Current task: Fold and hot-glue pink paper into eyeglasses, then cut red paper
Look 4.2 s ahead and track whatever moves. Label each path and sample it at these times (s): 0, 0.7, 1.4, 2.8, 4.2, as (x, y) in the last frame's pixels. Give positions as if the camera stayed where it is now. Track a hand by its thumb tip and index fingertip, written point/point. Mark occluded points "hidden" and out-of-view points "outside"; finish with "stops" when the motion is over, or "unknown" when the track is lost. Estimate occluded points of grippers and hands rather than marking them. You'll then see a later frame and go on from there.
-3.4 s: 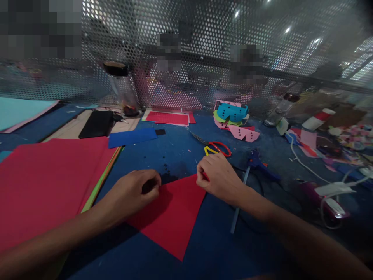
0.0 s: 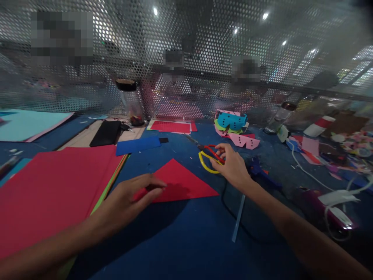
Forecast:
folded red paper triangle: (172, 184) (160, 178) (160, 178) (160, 178) (172, 182)
scissors with red and yellow handles: (203, 149) (187, 162) (187, 158) (212, 153) (205, 162)
left hand: (162, 188)/(166, 185) (193, 169)/(194, 174) (191, 168)/(190, 175) (170, 185)/(173, 168) (166, 191)/(165, 166)
right hand: (213, 159)/(216, 150) (201, 170)/(198, 164) (208, 162)/(204, 153) (217, 148)/(211, 150) (207, 156)/(205, 162)

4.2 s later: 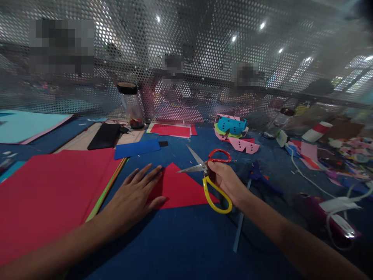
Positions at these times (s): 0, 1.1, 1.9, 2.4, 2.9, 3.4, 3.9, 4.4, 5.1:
folded red paper triangle: (173, 188) (173, 187) (166, 183) (153, 170) (157, 173) (161, 175) (168, 189) stops
scissors with red and yellow handles: (206, 167) (206, 166) (206, 165) (213, 170) (216, 176) (217, 182) stops
left hand: (166, 197)/(164, 171) (164, 193)/(165, 174) (151, 179)/(152, 160) (141, 172)/(141, 163) unknown
right hand: (208, 161)/(205, 168) (209, 161)/(206, 167) (209, 161)/(206, 167) (213, 165)/(214, 171) (215, 173)/(217, 176) (215, 176)/(215, 182) (214, 178)/(217, 183) stops

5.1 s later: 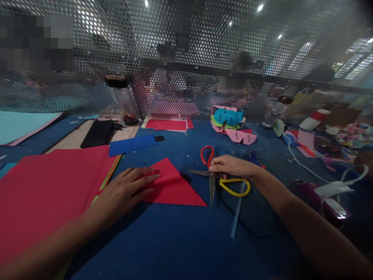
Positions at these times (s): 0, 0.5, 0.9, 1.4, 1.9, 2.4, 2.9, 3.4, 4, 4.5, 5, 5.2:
folded red paper triangle: (163, 185) (159, 181) (153, 182) (153, 175) (159, 177) (163, 170) (165, 167) stops
scissors with red and yellow handles: (212, 174) (211, 176) (211, 177) (212, 182) (211, 183) (214, 176) (215, 172) (217, 175) (220, 176) stops
left hand: (153, 188)/(161, 174) (149, 181)/(149, 159) (141, 175)/(140, 157) (140, 172)/(137, 156) (157, 199)/(167, 175) (163, 187)/(170, 167) (164, 181)/(171, 164) (164, 183)/(171, 163) (164, 183)/(170, 164) (163, 183)/(170, 164) (164, 183)/(170, 165) (165, 183)/(172, 167)
right hand: (208, 170)/(214, 173) (207, 171)/(212, 175) (207, 173)/(212, 177) (207, 178)/(212, 182) (208, 178)/(212, 182) (211, 172)/(215, 176) (213, 168)/(216, 173) (214, 170)/(217, 175) (217, 171)/(219, 176) stops

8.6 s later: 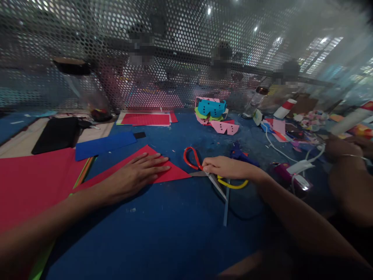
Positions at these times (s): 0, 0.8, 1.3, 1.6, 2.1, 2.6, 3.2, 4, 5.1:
left hand: (157, 178)/(171, 168) (160, 180)/(172, 169) (160, 179)/(172, 168) (159, 179)/(172, 168) (159, 179)/(172, 168) (159, 179)/(172, 168) (163, 183)/(173, 165) (168, 174)/(180, 165) (169, 176)/(180, 166)

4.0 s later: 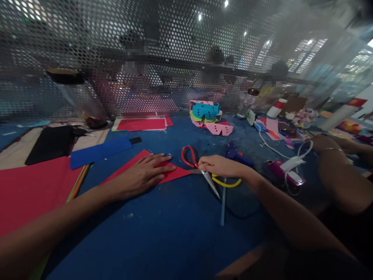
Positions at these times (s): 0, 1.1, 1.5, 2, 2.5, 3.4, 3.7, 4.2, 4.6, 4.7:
folded red paper triangle: (147, 170) (147, 170) (147, 170) (146, 170) (146, 170) (153, 174) (153, 174) (153, 174) (146, 172) (145, 173)
scissors with red and yellow handles: (203, 171) (204, 173) (203, 174) (203, 175) (201, 175) (197, 176) (196, 176) (196, 178) stops
left hand: (165, 178)/(176, 168) (166, 180)/(176, 169) (166, 180)/(176, 169) (166, 180)/(177, 169) (166, 180)/(177, 169) (156, 173)/(165, 162) unknown
right hand: (201, 167)/(203, 171) (201, 169)/(204, 174) (201, 170)/(204, 174) (199, 170)/(202, 174) (199, 170)/(201, 175) (195, 171)/(198, 176) (195, 171)/(197, 176) stops

